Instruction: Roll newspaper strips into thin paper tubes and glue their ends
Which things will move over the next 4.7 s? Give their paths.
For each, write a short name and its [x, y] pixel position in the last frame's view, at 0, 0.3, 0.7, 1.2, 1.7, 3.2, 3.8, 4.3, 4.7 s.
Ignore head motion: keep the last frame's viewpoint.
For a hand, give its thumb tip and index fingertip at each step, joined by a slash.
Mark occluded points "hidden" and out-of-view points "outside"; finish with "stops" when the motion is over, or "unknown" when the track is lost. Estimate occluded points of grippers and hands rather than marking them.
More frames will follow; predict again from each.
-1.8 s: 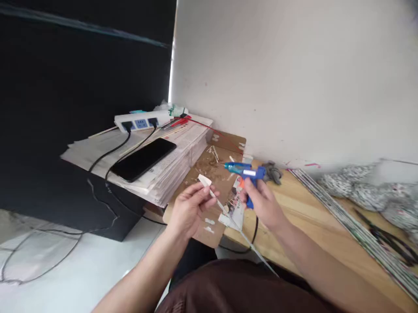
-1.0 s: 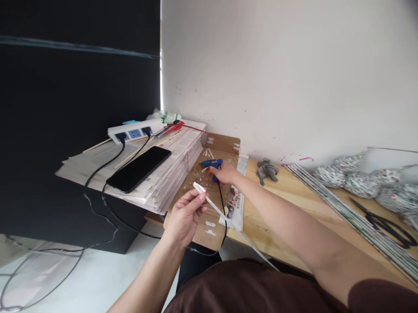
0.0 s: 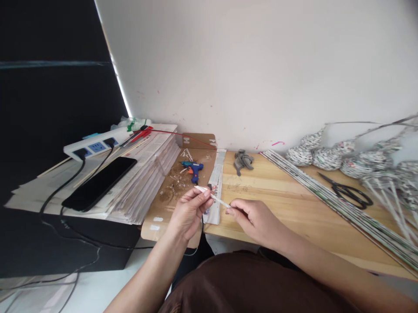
thin rolled paper tube: [234, 210] [267, 226] [281, 229] [285, 230] [284, 231] [344, 200] [307, 192] [309, 188] [322, 190]
printed newspaper strip: [216, 183] [216, 183] [216, 183] [216, 183] [216, 183] [216, 183] [216, 183] [217, 187] [219, 191]
left hand: [210, 193]/[207, 192] [224, 191]/[221, 190] [234, 191]/[233, 190] [237, 193]/[236, 189] [244, 198]/[243, 194] [206, 212]/[206, 204] [187, 207]/[196, 199] [208, 208]/[203, 206] [214, 201]/[208, 193]
right hand: [229, 211]/[234, 220] [244, 209]/[243, 225] [256, 212]/[251, 228] [259, 210]/[258, 225] [259, 210]/[258, 226] [304, 171]/[304, 167] [235, 201]/[229, 196] [267, 175]/[267, 172] [281, 166]/[281, 164]

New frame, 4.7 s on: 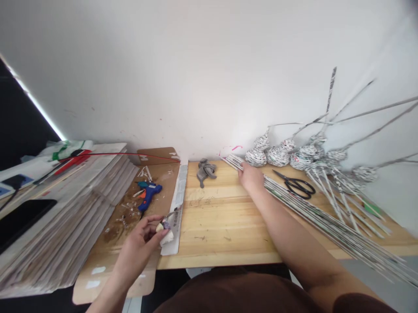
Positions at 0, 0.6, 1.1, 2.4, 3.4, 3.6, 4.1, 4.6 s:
printed newspaper strip: [174, 213] [183, 207] [222, 221] [216, 236] [202, 224] stops
left hand: [167, 229]/[163, 219] [188, 221]/[188, 209] [219, 259]/[225, 250] [206, 280]/[211, 268] [200, 174]/[203, 172] [202, 175]/[203, 174] [207, 176]/[210, 176] [206, 176]/[210, 176]
right hand: [239, 171]/[241, 168] [201, 201]/[198, 218] [215, 182]/[213, 184] [209, 186]/[207, 188] [199, 210]/[206, 218] [201, 206]/[204, 218] [208, 177]/[210, 161] [200, 165]/[208, 168]

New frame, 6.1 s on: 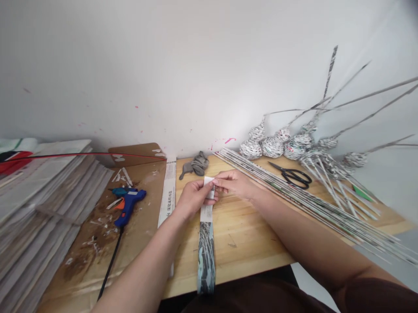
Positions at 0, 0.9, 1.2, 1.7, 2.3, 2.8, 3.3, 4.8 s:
left hand: [216, 182]/[219, 187] [215, 183]/[219, 188] [216, 183]/[219, 188] [221, 191]/[221, 191] [220, 186]/[223, 192] [223, 191]/[224, 196] [223, 189]/[227, 195] [232, 199]/[233, 206]
right hand: [214, 182]/[211, 187] [213, 179]/[212, 184] [212, 180]/[211, 184] [211, 180]/[214, 184] [212, 180]/[215, 184] [211, 182]/[211, 185] [212, 182]/[218, 185] [215, 179]/[222, 182]

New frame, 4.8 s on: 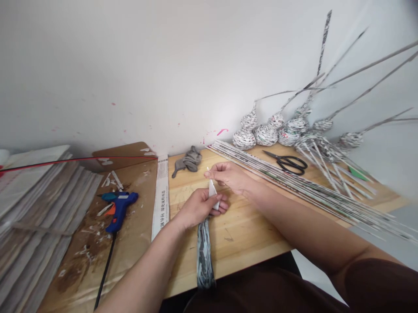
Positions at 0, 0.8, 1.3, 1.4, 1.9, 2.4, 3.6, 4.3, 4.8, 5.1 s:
printed newspaper strip: [204, 234] [208, 232] [209, 232] [209, 232] [209, 232] [209, 232] [209, 229] [208, 227] stops
left hand: [226, 194]/[228, 200] [222, 189]/[223, 191] [222, 188]/[224, 189] [223, 190]/[224, 190] [223, 190]/[225, 191] [223, 190]/[226, 193] stops
right hand: [205, 175]/[214, 177] [205, 173]/[214, 175] [206, 179]/[206, 184] [205, 179]/[209, 183] [206, 182]/[206, 185] [206, 181]/[206, 185] [206, 180]/[212, 182] [206, 180]/[212, 182] [206, 179]/[207, 183] [206, 178]/[208, 181]

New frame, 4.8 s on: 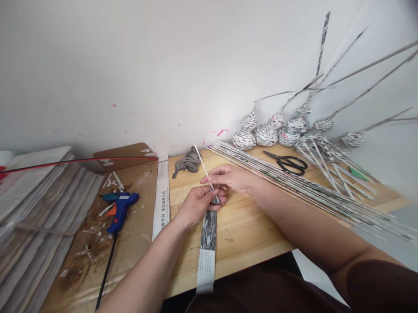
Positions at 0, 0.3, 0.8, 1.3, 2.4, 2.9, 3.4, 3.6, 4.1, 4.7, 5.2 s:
printed newspaper strip: [209, 228] [208, 226] [208, 224] [202, 222] [215, 213] [214, 214] [214, 214] [213, 215] [210, 219] stops
crumpled grey cloth: [189, 160] [189, 160] [189, 160] [189, 160] [190, 155] [198, 159] [197, 156] [195, 159] stops
left hand: [221, 190]/[226, 194] [222, 191]/[226, 195] [221, 190]/[226, 194] [218, 188]/[220, 194] [190, 148]/[188, 156] [196, 162]/[195, 160] [194, 156]/[191, 152] [180, 159]/[184, 158] [205, 177]/[214, 182] [219, 192]/[222, 194] [222, 195]/[224, 198]

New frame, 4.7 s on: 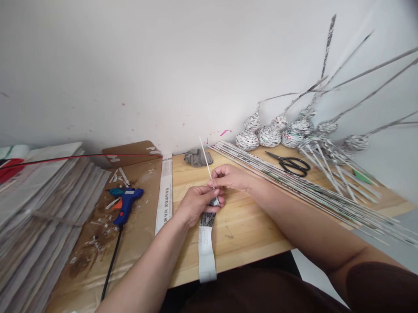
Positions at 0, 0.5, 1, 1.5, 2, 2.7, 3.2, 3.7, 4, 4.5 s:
printed newspaper strip: [208, 218] [210, 218] [210, 220] [211, 220] [212, 218] [214, 219] [210, 211] [209, 209] [209, 211] [212, 213]
crumpled grey cloth: [198, 157] [198, 157] [198, 157] [198, 157] [198, 157] [198, 157] [198, 157] [188, 152] [189, 158] [189, 158]
left hand: [221, 190]/[224, 193] [224, 193]/[225, 196] [226, 195]/[225, 200] [227, 196]/[227, 203] [225, 194]/[227, 198] [226, 195]/[227, 199] [219, 186]/[223, 190] [216, 184]/[220, 187] [217, 185]/[220, 187] [225, 194]/[226, 196]
right hand: [208, 184]/[214, 184] [209, 183]/[213, 185] [209, 181]/[210, 183] [210, 173]/[214, 177] [209, 180]/[209, 183] [210, 179]/[208, 182] [209, 160]/[206, 165] [184, 157]/[192, 157] [200, 153]/[198, 162] [208, 175]/[206, 179]

